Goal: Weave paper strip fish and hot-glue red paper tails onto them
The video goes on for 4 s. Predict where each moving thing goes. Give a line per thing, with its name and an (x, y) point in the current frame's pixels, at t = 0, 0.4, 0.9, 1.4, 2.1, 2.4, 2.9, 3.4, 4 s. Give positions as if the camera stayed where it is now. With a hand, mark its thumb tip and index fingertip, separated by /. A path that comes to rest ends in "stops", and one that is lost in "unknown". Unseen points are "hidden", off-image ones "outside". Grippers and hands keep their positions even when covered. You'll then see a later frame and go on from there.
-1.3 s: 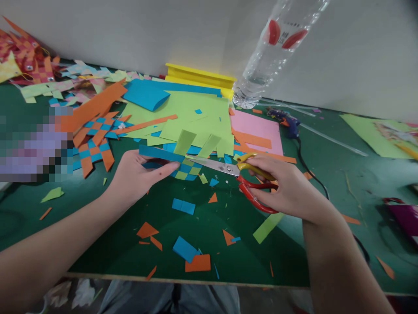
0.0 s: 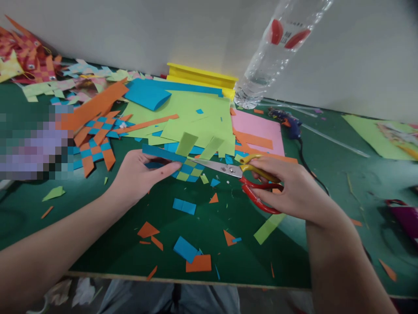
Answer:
blue and green woven paper fish: (189, 167) (189, 168) (189, 168) (188, 168) (191, 172) (191, 173) (190, 170) (185, 160) (184, 160)
scissors with red and yellow handles: (242, 173) (242, 173) (241, 172) (240, 173) (241, 175) (240, 175) (243, 174) (249, 167) (241, 169)

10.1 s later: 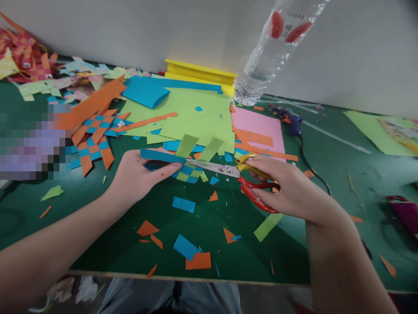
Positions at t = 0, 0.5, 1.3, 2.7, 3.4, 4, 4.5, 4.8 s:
blue and green woven paper fish: (187, 168) (189, 170) (184, 157) (194, 182) (204, 187) (218, 167) (222, 156) (216, 153)
scissors with red and yellow handles: (239, 173) (239, 174) (244, 165) (250, 154) stops
left hand: (182, 165)/(177, 164) (183, 167)/(178, 165) (177, 157)/(170, 155) (186, 187)/(191, 191) (192, 195)/(193, 198) (165, 146)/(177, 154) (178, 158)/(179, 170) (182, 166)/(181, 174)
right hand: (248, 185)/(240, 169) (247, 186)/(239, 169) (251, 176)/(248, 162) (258, 157)/(257, 146) (229, 197)/(215, 199) (232, 164)/(238, 182) (236, 156)/(236, 168) (224, 162)/(227, 158)

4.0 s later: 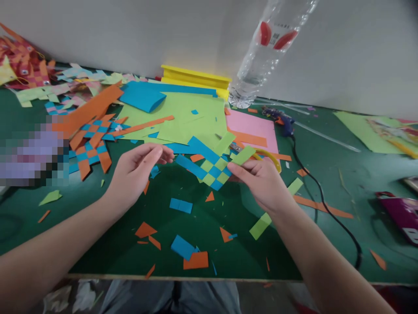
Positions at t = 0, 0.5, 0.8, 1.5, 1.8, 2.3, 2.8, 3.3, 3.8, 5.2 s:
blue and green woven paper fish: (213, 168) (217, 158) (211, 155) (182, 158) (180, 157) (178, 173) (176, 186) (179, 178) (179, 173) (169, 156)
scissors with red and yellow handles: (256, 155) (256, 155) (256, 155) (256, 155) (256, 155) (256, 155) (256, 155) (256, 155) (245, 155) (244, 149)
left hand: (162, 149)/(173, 157) (174, 160)/(176, 172) (178, 168)/(178, 176) (180, 165)/(176, 165) (172, 157)/(170, 160) (178, 167)/(177, 159) (180, 171)/(179, 170) (180, 170)/(180, 162) (178, 167)/(177, 167) (165, 150)/(164, 144)
right hand: (226, 165)/(233, 182) (230, 157)/(231, 168) (219, 163)/(222, 159) (194, 168)/(191, 167) (209, 158)/(208, 150) (205, 162)/(210, 147) (196, 175)/(193, 163) (194, 177)/(194, 173) (231, 152)/(226, 142) (251, 162)/(257, 151)

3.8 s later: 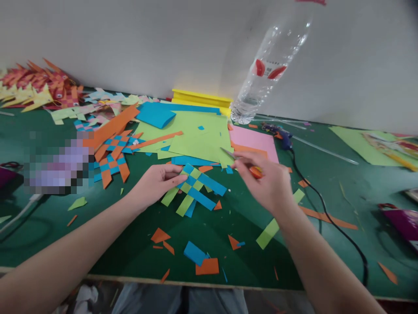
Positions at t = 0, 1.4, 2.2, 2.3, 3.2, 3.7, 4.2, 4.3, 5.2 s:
blue and green woven paper fish: (191, 182) (181, 168) (182, 160) stops
scissors with red and yellow handles: (248, 167) (247, 161) (249, 164) (246, 167) (238, 173) (237, 174) (238, 175) (238, 175) (243, 170)
left hand: (190, 178)/(188, 178) (179, 163)/(177, 157) (175, 158)/(170, 158) stops
right hand: (236, 165)/(231, 156) (254, 173)/(259, 163) (239, 179)/(247, 162) (238, 182)/(244, 162) (234, 190)/(234, 171) (237, 192)/(233, 178) (238, 192)/(234, 180) (238, 192)/(234, 180) (238, 188)/(242, 176)

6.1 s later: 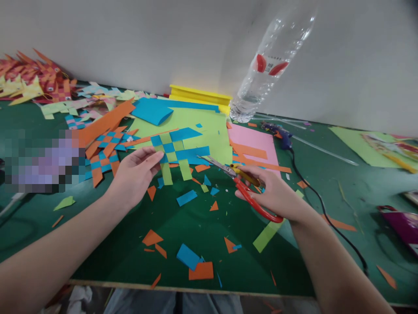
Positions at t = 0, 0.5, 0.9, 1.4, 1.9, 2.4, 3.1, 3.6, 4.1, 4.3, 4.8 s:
scissors with red and yellow handles: (234, 174) (233, 176) (233, 176) (236, 172) (234, 174) (228, 184) (229, 188) (230, 189) (231, 191) (229, 186) (225, 184)
left hand: (163, 153)/(156, 152) (167, 156)/(159, 156) (168, 156)/(160, 157) (166, 155)/(158, 155) (162, 153)/(154, 153) (167, 156)/(158, 157) (171, 159)/(161, 160) (170, 159)/(160, 159) (171, 159)/(159, 160) (169, 157)/(158, 158) (170, 155)/(160, 157)
right hand: (233, 192)/(232, 170) (233, 194)/(230, 177) (233, 193)/(231, 179) (233, 189)/(235, 180) (233, 194)/(233, 168) (228, 204)/(228, 180) (230, 207)/(227, 186) (232, 209)/(228, 188) (233, 211)/(234, 196) (231, 205)/(233, 190) (225, 209)/(226, 180)

